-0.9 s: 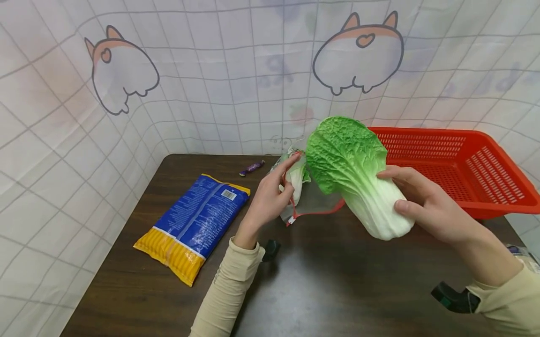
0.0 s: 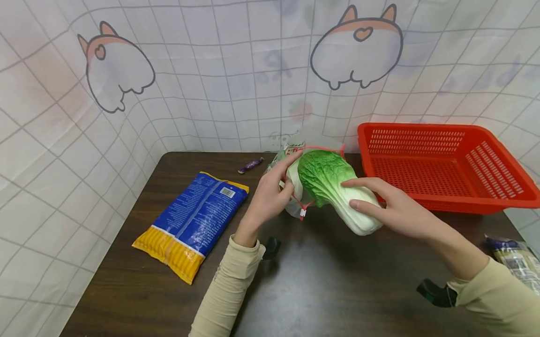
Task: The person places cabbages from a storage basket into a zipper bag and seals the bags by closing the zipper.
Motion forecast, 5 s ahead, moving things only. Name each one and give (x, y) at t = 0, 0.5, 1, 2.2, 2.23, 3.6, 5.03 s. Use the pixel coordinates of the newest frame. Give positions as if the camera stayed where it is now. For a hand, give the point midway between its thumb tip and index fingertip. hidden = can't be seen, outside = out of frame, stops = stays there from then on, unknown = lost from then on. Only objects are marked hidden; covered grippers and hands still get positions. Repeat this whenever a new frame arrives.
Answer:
large green and white cabbage: (338, 189) (332, 183) (326, 177) (315, 178) (315, 178) (317, 186) (311, 150)
clear zipper bag with red seal: (300, 174) (303, 171) (305, 171) (305, 171) (305, 171) (307, 180) (308, 152)
left hand: (293, 166) (299, 169) (299, 170) (302, 171) (302, 170) (298, 167) (263, 138)
right hand: (344, 194) (336, 176) (324, 176) (314, 178) (313, 179) (326, 177) (365, 113)

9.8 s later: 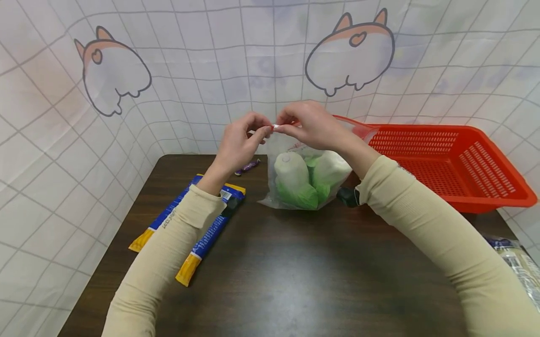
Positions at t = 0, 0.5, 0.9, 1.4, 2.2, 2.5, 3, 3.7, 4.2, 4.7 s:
large green and white cabbage: (328, 173) (328, 170) (321, 170) (323, 171) (320, 172) (318, 172) (315, 171) (310, 167) stops
clear zipper bag with red seal: (310, 166) (306, 166) (302, 167) (303, 168) (302, 170) (299, 169) (298, 168) (294, 164) stops
smaller green and white cabbage: (294, 179) (291, 178) (286, 177) (287, 177) (286, 178) (283, 177) (281, 177) (276, 174) stops
left hand: (269, 129) (261, 129) (252, 128) (258, 131) (252, 132) (248, 133) (244, 131) (236, 128) stops
right hand: (277, 131) (295, 133) (309, 135) (310, 137) (315, 139) (328, 140) (339, 137) (349, 134) (353, 134) (353, 132)

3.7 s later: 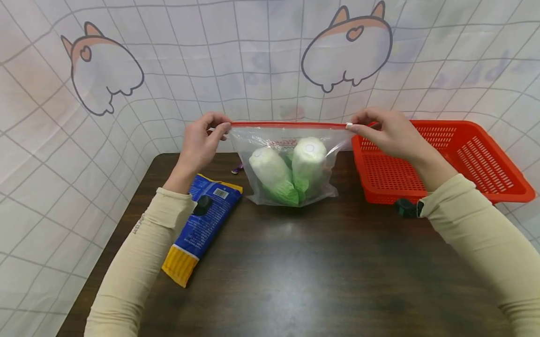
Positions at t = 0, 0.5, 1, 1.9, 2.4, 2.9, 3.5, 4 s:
large green and white cabbage: (307, 165) (307, 166) (309, 165) (312, 165) (313, 166) (317, 166) (307, 167) (277, 177)
clear zipper bag with red seal: (291, 162) (291, 163) (292, 162) (295, 164) (297, 165) (298, 165) (289, 176) (300, 186)
smaller green and white cabbage: (273, 173) (273, 174) (273, 173) (278, 177) (281, 176) (282, 176) (283, 187) (313, 192)
left hand: (231, 126) (231, 126) (233, 127) (237, 129) (242, 130) (248, 131) (268, 134) (282, 132)
right hand: (346, 131) (350, 131) (351, 129) (350, 126) (351, 128) (352, 125) (281, 149) (311, 147)

